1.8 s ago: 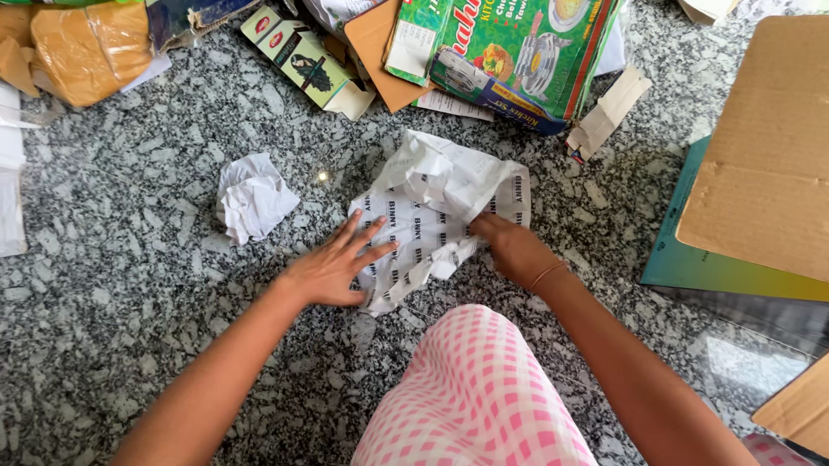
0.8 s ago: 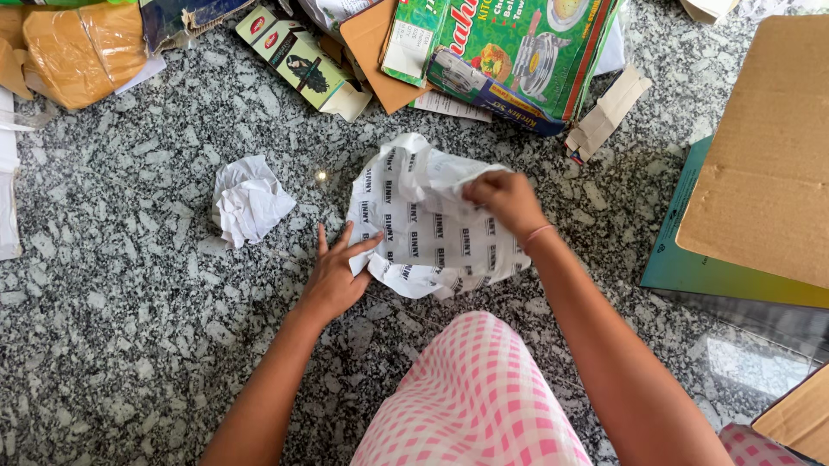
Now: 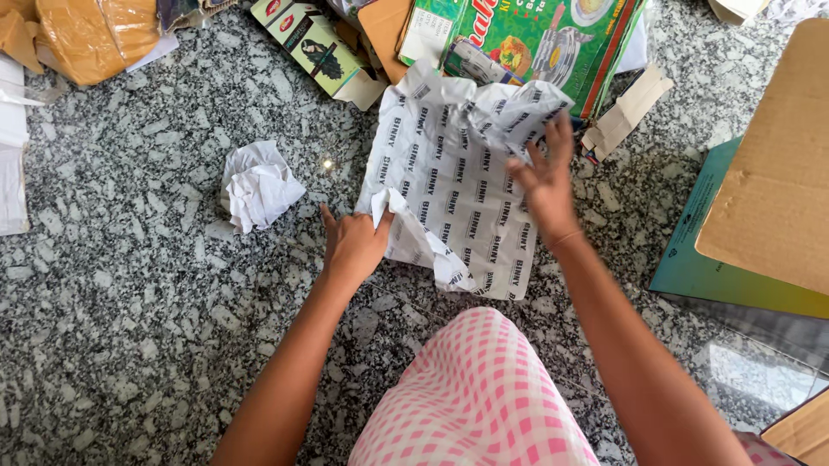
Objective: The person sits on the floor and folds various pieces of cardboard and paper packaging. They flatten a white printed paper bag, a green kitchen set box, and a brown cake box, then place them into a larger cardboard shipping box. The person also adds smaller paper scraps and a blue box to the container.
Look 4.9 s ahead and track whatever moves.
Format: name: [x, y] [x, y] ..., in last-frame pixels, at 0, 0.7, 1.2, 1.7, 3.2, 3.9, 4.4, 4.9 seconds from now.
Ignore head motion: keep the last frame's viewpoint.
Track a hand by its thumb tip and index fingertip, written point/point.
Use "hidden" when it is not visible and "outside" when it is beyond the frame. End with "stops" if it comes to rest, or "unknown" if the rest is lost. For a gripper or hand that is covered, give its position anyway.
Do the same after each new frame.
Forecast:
white printed paper bag: [460, 181] [463, 174] [476, 177] [475, 191] [489, 205] [487, 208] [493, 189] [489, 202]
left hand: [391, 207]/[371, 241] [388, 164]/[375, 196] [402, 217]/[386, 218] [395, 212]/[386, 209] [452, 212]/[437, 175] [450, 212]/[435, 176] [464, 245]/[464, 201] [442, 206]/[442, 199]
right hand: [513, 163]/[562, 116] [474, 241]/[486, 186] [548, 194]/[540, 203] [544, 221]/[544, 223] [517, 208]/[535, 169] [503, 204]/[521, 156] [504, 272]/[480, 222] [523, 207]/[536, 195]

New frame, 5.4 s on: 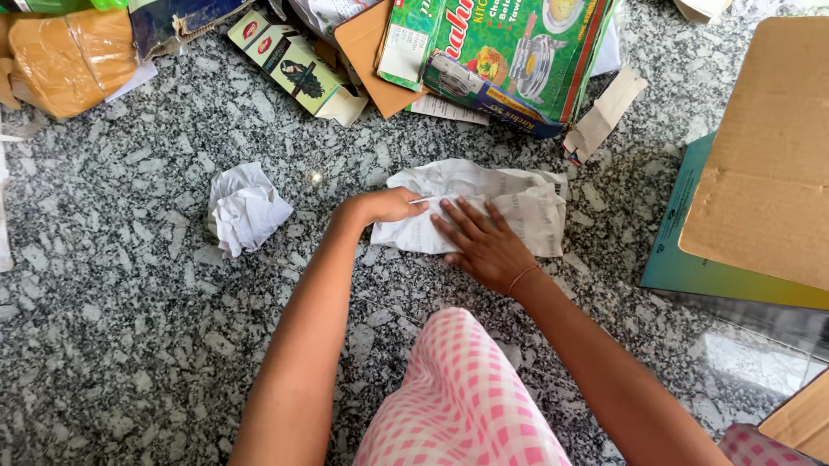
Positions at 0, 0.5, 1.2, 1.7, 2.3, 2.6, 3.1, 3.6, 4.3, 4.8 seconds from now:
white printed paper bag: [471, 202] [478, 202] [475, 212] [474, 205] [481, 186] [479, 182] [486, 190] [483, 186] [500, 176] [493, 176]
left hand: [429, 207]/[428, 206] [460, 241]/[444, 198] [423, 253]/[436, 210] [418, 202]/[423, 195] [483, 249]/[487, 191] [484, 242]/[486, 187] [485, 239]/[452, 169] [468, 217]/[452, 162] [491, 182]/[492, 145] [459, 177]/[468, 155]
right hand: [446, 257]/[434, 214] [449, 257]/[446, 207] [485, 270]/[517, 203] [494, 248]/[487, 201] [522, 199]/[514, 195] [483, 204]/[483, 166] [489, 223]/[519, 181] [493, 225]/[533, 184] [491, 225]/[512, 179] [528, 229]/[518, 182]

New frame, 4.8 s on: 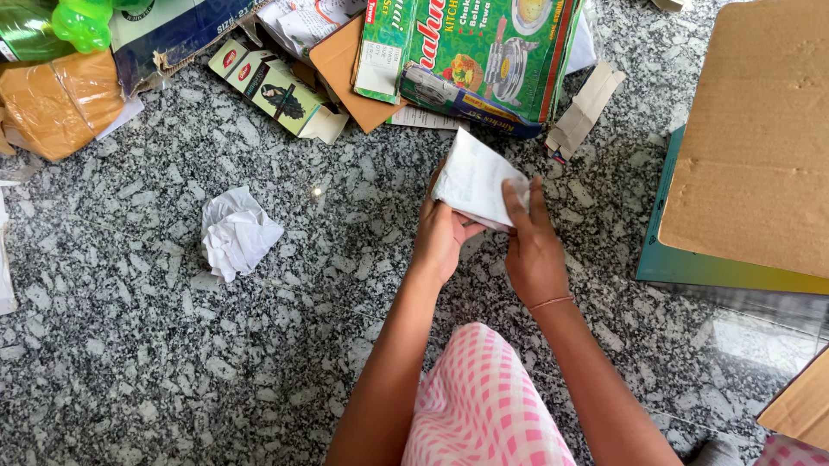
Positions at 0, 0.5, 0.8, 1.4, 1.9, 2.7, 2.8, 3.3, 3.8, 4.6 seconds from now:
white printed paper bag: [481, 181] [490, 194] [499, 207] [487, 206] [478, 227] [455, 224] [443, 216] [388, 223] [408, 199] [418, 250]
crumpled white paper: [238, 233] [238, 233] [238, 233] [238, 233] [238, 233] [238, 233] [238, 233] [237, 243] [335, 234] [398, 229]
left hand: [446, 185]/[455, 163] [461, 200]/[483, 184] [464, 233]/[463, 177] [457, 211]/[457, 200] [456, 223]/[458, 205] [424, 218]/[440, 214] [396, 216]/[411, 213] [286, 250]/[214, 247] [375, 268]/[368, 258] [416, 258]/[392, 245]
right hand: [520, 231]/[505, 185] [513, 206]/[524, 206] [526, 216]/[533, 205] [545, 209]/[522, 189] [499, 237]/[496, 221] [457, 249]/[461, 212] [442, 232]/[445, 211] [390, 238]/[392, 207] [409, 222]/[406, 192] [422, 269]/[418, 232]

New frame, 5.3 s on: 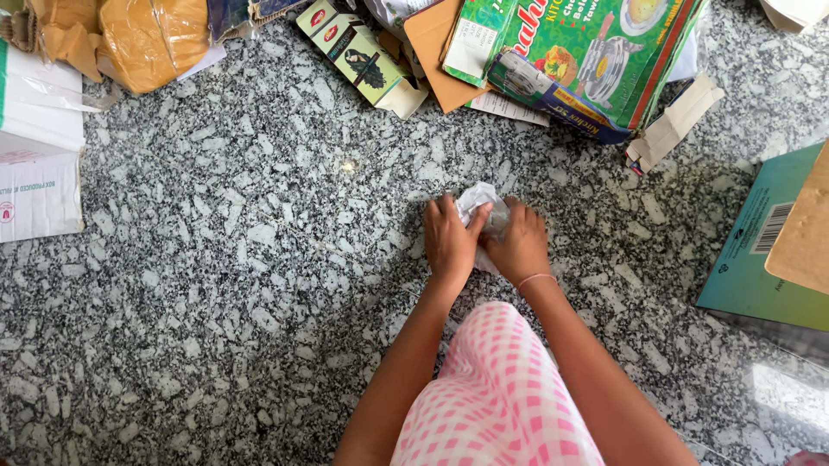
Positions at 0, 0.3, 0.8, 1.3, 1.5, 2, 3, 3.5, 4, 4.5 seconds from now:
white printed paper bag: [490, 220] [499, 212] [503, 200] [505, 197] [505, 175] [591, 140] hidden outside outside outside
crumpled white paper: [481, 207] [496, 221] [504, 201] [510, 201] [517, 185] [604, 144] hidden outside outside outside
left hand: [491, 206]/[452, 199] [488, 193]/[467, 195] [495, 173]/[501, 189] [513, 193]/[500, 177] [514, 173]/[502, 180] [604, 140]/[596, 155] unknown
right hand: [483, 240]/[512, 198] [489, 231]/[507, 201] [524, 178]/[522, 205] [549, 163]/[539, 192] [547, 166]/[552, 174] [643, 142]/[596, 181] unknown

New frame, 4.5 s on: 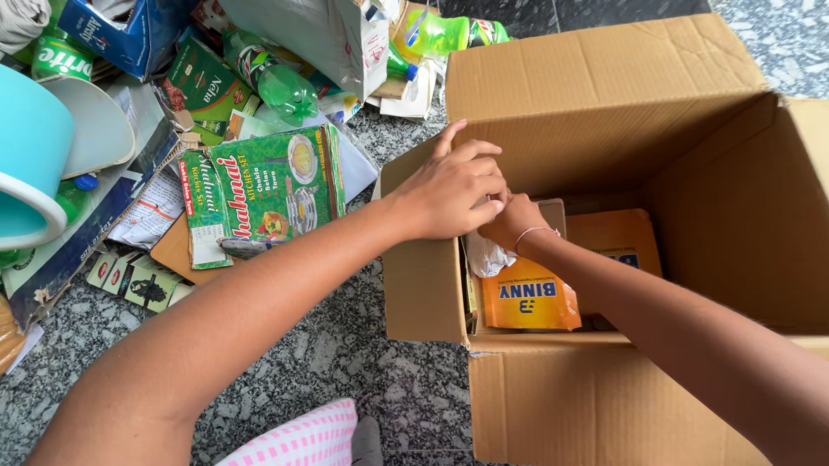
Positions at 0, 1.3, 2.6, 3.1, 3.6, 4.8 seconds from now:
green kitchen set box: [262, 192] [262, 192] [281, 210] [263, 218] [243, 230] [300, 401]
left hand: [495, 207]/[493, 201] [408, 115]/[389, 62] [241, 275]/[232, 246] [248, 281]/[241, 247] [243, 311]/[243, 260] [250, 403]/[257, 323]
right hand: [481, 228]/[491, 209] [475, 106]/[494, 105] [341, 255]/[373, 223] [311, 273]/[332, 269] [257, 274]/[277, 291] outside/[188, 415]

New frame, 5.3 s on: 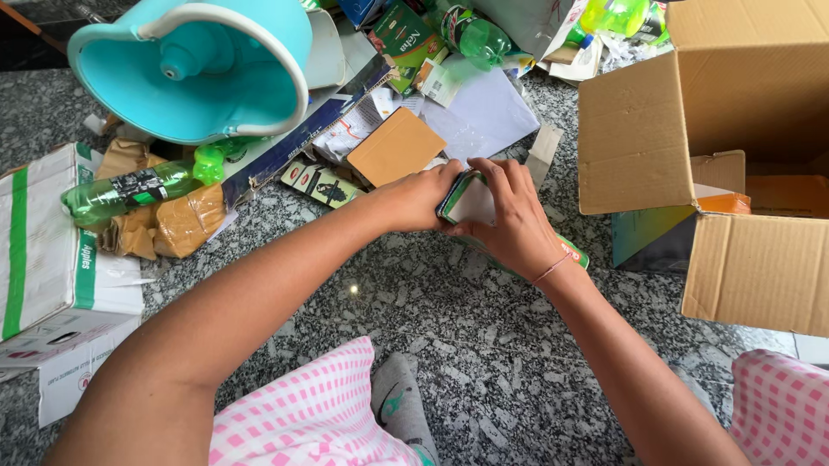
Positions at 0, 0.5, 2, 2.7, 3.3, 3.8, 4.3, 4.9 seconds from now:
green kitchen set box: [479, 220] [470, 223] [492, 267] [476, 230] [483, 230] [489, 235] [493, 230] [480, 225]
left hand: [457, 234]/[458, 168] [444, 228]/[442, 172] [415, 225]/[447, 192] [453, 213]/[459, 150] [457, 212]/[457, 159] [464, 214]/[474, 180] [448, 202]/[464, 145] [448, 180]/[455, 148]
right hand: [454, 236]/[472, 161] [443, 233]/[467, 164] [444, 245]/[451, 203] [473, 199]/[462, 160] [467, 209]/[482, 158] [481, 215]/[487, 143] [479, 210]/[482, 152] [475, 208]/[482, 155]

